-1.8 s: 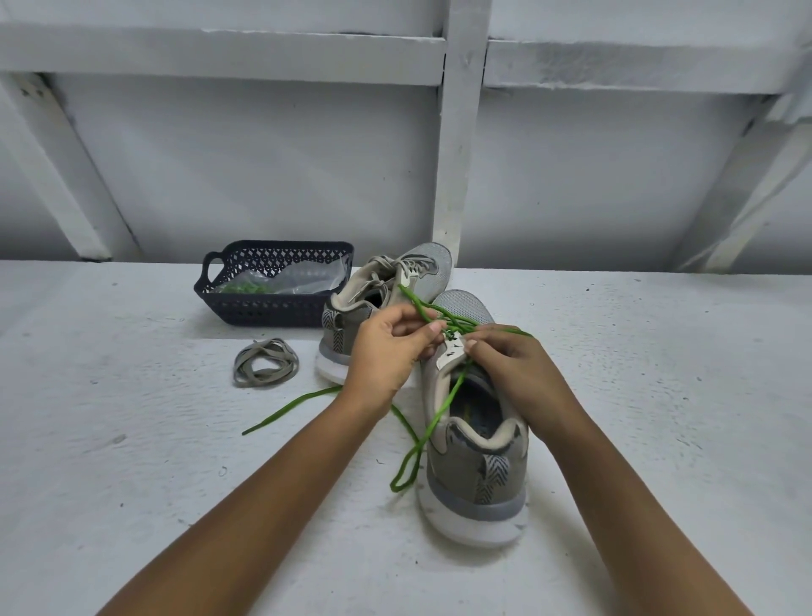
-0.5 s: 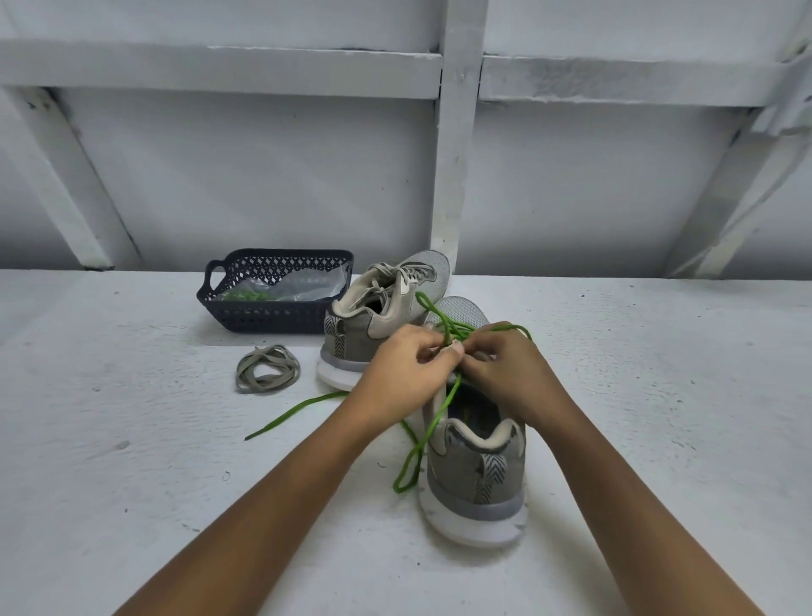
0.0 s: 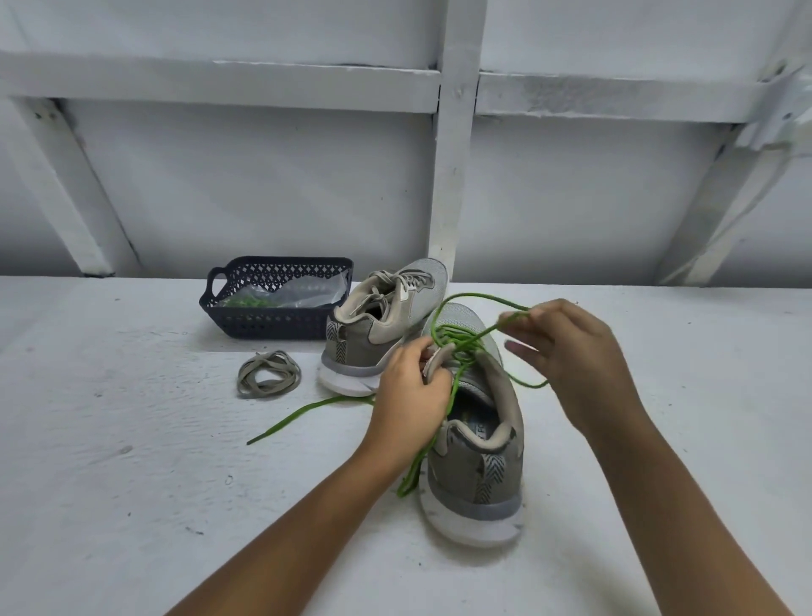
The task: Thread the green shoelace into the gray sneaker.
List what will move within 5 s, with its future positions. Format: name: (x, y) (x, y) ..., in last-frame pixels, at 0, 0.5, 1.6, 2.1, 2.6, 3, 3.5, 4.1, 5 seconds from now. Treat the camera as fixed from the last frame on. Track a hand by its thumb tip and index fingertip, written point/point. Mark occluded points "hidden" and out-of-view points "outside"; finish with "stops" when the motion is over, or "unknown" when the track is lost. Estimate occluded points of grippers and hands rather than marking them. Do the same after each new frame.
green shoelace: (462, 339) (462, 348) (454, 341) (456, 338) (457, 348) (486, 323) (455, 327) (452, 333) (471, 332)
left hand: (438, 360)/(431, 326) (440, 361)/(433, 329) (440, 365)/(438, 333) (440, 367)/(439, 334) (442, 366)/(439, 331) (509, 353)/(499, 359) (398, 228)/(411, 234) (419, 265)/(427, 274) (493, 358)/(488, 354)
right hand: (529, 312)/(525, 322) (497, 350)/(498, 370) (460, 350)/(466, 350) (456, 359)/(457, 348) (503, 380)/(501, 399) (495, 270)/(476, 266) (469, 297)/(444, 312) (463, 320)/(450, 336) (502, 342)/(504, 337)

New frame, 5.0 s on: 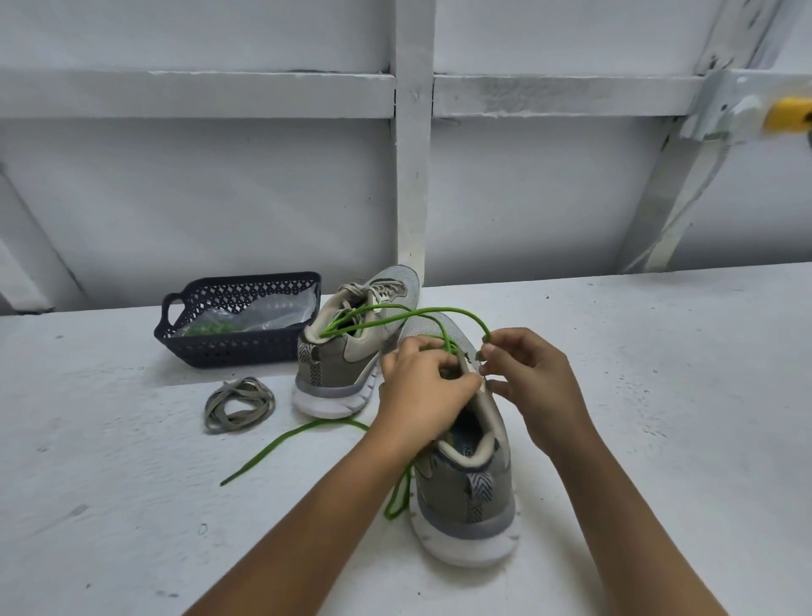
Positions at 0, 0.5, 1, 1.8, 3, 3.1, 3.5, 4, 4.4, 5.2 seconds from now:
green shoelace: (449, 340) (452, 342) (453, 343) (443, 360) (455, 349) (460, 354) (449, 364) (446, 363) (434, 344) (435, 351)
left hand: (473, 366)/(468, 361) (473, 365)/(469, 364) (454, 361)/(452, 359) (343, 296)/(348, 317) (463, 366)/(451, 360) (467, 379)/(461, 387) (448, 417)/(404, 445) (437, 344)/(429, 366) (388, 251)/(446, 242) (395, 371)/(407, 373)
right hand: (481, 348)/(483, 343) (478, 355)/(482, 356) (470, 356)/(470, 376) (465, 353)/(469, 377) (466, 357)/(461, 363) (467, 357)/(462, 362) (467, 357)/(464, 363) (464, 354)/(472, 348) (389, 388)/(378, 397) (493, 210)/(476, 221)

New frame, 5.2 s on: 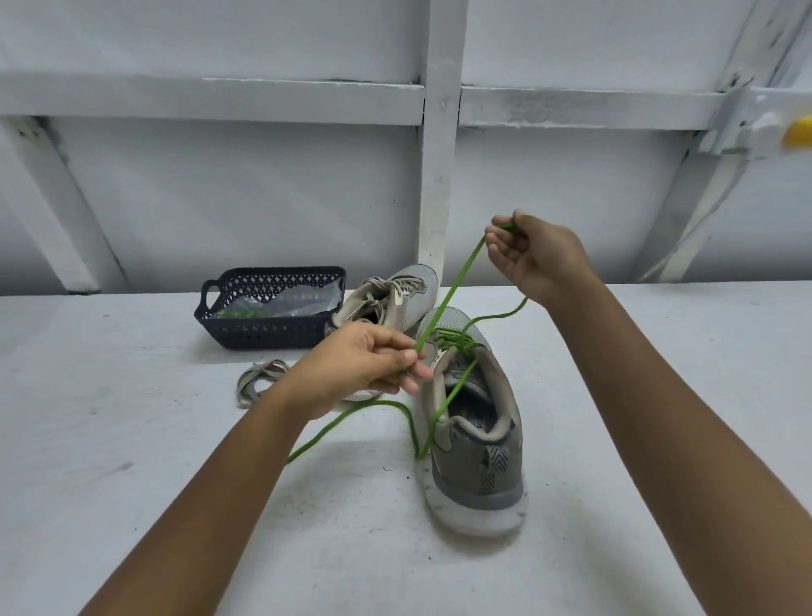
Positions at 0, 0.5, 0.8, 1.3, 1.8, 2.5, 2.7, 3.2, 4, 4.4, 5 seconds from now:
left hand: (416, 355)/(427, 357) (419, 333)/(426, 324) (429, 342)/(432, 337) (430, 341)/(433, 337) (437, 341)/(438, 334) (455, 353)/(445, 342) (445, 354)/(431, 334) (444, 353)/(432, 340) (442, 353)/(439, 357) stops
right hand: (512, 213)/(496, 222) (455, 303)/(462, 323) (446, 339)/(465, 357) (442, 356)/(445, 373) (445, 357)/(445, 371) (456, 362)/(452, 368) (477, 351)/(475, 358) (516, 358)/(513, 379) (507, 349)/(522, 380) (449, 356)/(459, 340) (493, 364)/(504, 376)

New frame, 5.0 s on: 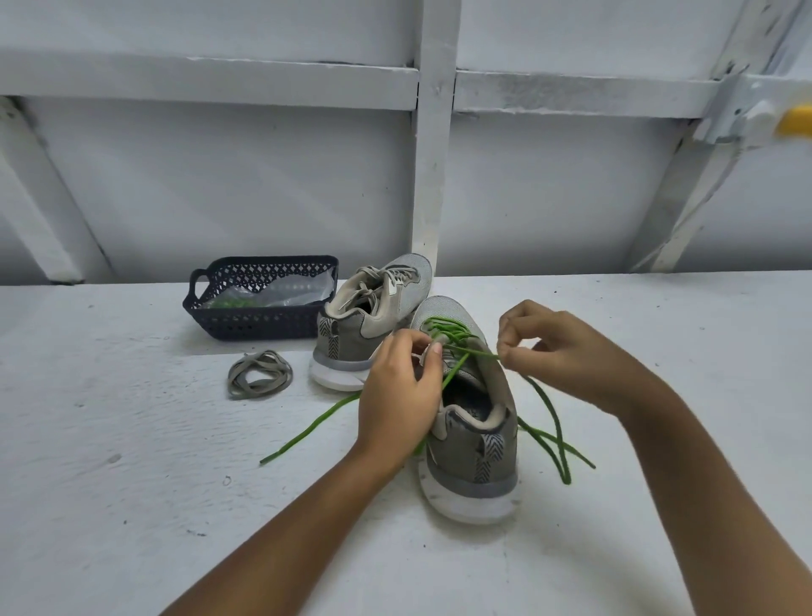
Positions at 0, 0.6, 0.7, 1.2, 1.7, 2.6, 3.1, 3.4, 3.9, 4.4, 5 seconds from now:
green shoelace: (454, 343) (456, 326) (456, 325) (449, 331) (451, 331) (465, 329) (469, 330) (469, 329) (456, 341) (465, 341) (464, 348)
left hand: (438, 342)/(435, 344) (532, 374)/(520, 375) (529, 370)/(520, 374) (392, 219)/(397, 225) (435, 268)/(436, 291) (491, 358)/(478, 368) (476, 351)/(479, 358) (476, 354)/(476, 362) (361, 271)/(355, 282) (466, 355)/(462, 341) (432, 362)/(424, 368)
right hand: (488, 352)/(499, 364) (476, 262)/(474, 256) (474, 261)/(469, 257) (468, 315)/(450, 322) (511, 318)/(489, 324) (494, 346)/(496, 341) (494, 355)/(485, 354) (481, 351)/(481, 356) (485, 351)/(491, 349) (484, 349)/(486, 352) (482, 350)/(490, 341)

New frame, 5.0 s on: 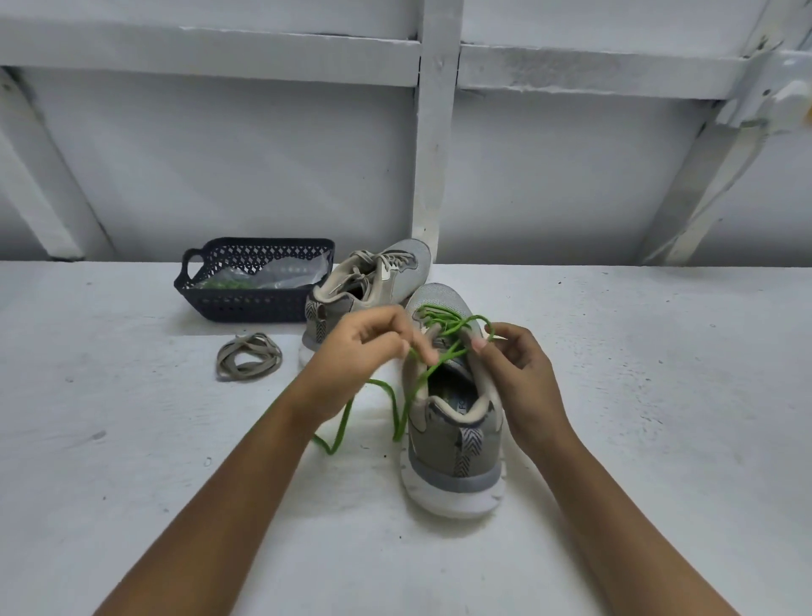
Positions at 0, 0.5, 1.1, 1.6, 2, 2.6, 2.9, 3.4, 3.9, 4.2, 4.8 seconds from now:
green shoelace: (449, 337) (449, 340) (447, 339) (449, 324) (442, 318) (446, 317) (447, 319) (392, 328) (392, 305) (436, 314) (438, 317)
left hand: (415, 351)/(406, 357) (430, 355)/(409, 359) (404, 364)/(399, 362) (391, 323)/(408, 292) (412, 319)/(414, 290) (425, 336)/(432, 336) (393, 365)/(404, 373) (382, 306)/(390, 297) (399, 313)/(412, 316) (395, 317)/(390, 312) (418, 333)/(418, 327)
right hand: (472, 339)/(482, 331) (469, 340)/(479, 329) (471, 341)/(476, 330) (468, 339)/(479, 328) (399, 367)/(405, 358) (483, 221)/(472, 238) (484, 222)/(479, 223) (396, 309)/(406, 324) (404, 315)/(407, 337) (446, 318)/(447, 330) (438, 348)/(431, 341)

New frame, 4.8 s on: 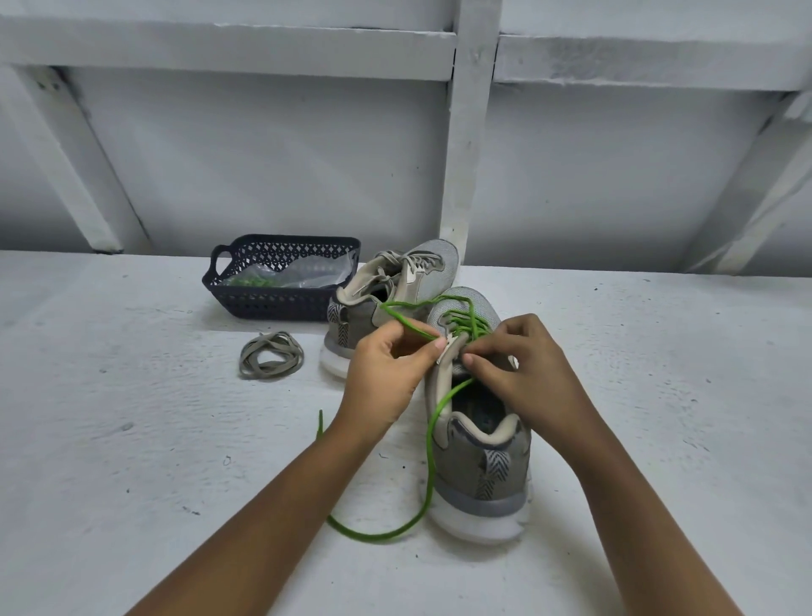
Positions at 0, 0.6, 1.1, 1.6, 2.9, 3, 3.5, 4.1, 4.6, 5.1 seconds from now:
green shoelace: (464, 325) (462, 325) (470, 337) (468, 350) (468, 345) (471, 346) (473, 337) stops
left hand: (442, 341)/(443, 334) (454, 349)/(446, 346) (452, 350)/(421, 321) (449, 350)/(423, 324) (451, 350)/(444, 330) (454, 350)/(448, 331) (445, 337)/(453, 338) (450, 333)/(461, 329) (456, 318)/(457, 326) (461, 330)/(462, 332)
right hand: (463, 357)/(456, 349) (458, 358)/(456, 357) (545, 295)/(545, 310) (497, 351)/(492, 355) (475, 376)/(471, 378) (475, 381)/(477, 391) (506, 336)/(503, 346) (499, 339)/(491, 346) (498, 326)/(497, 339) (490, 336)/(489, 349)

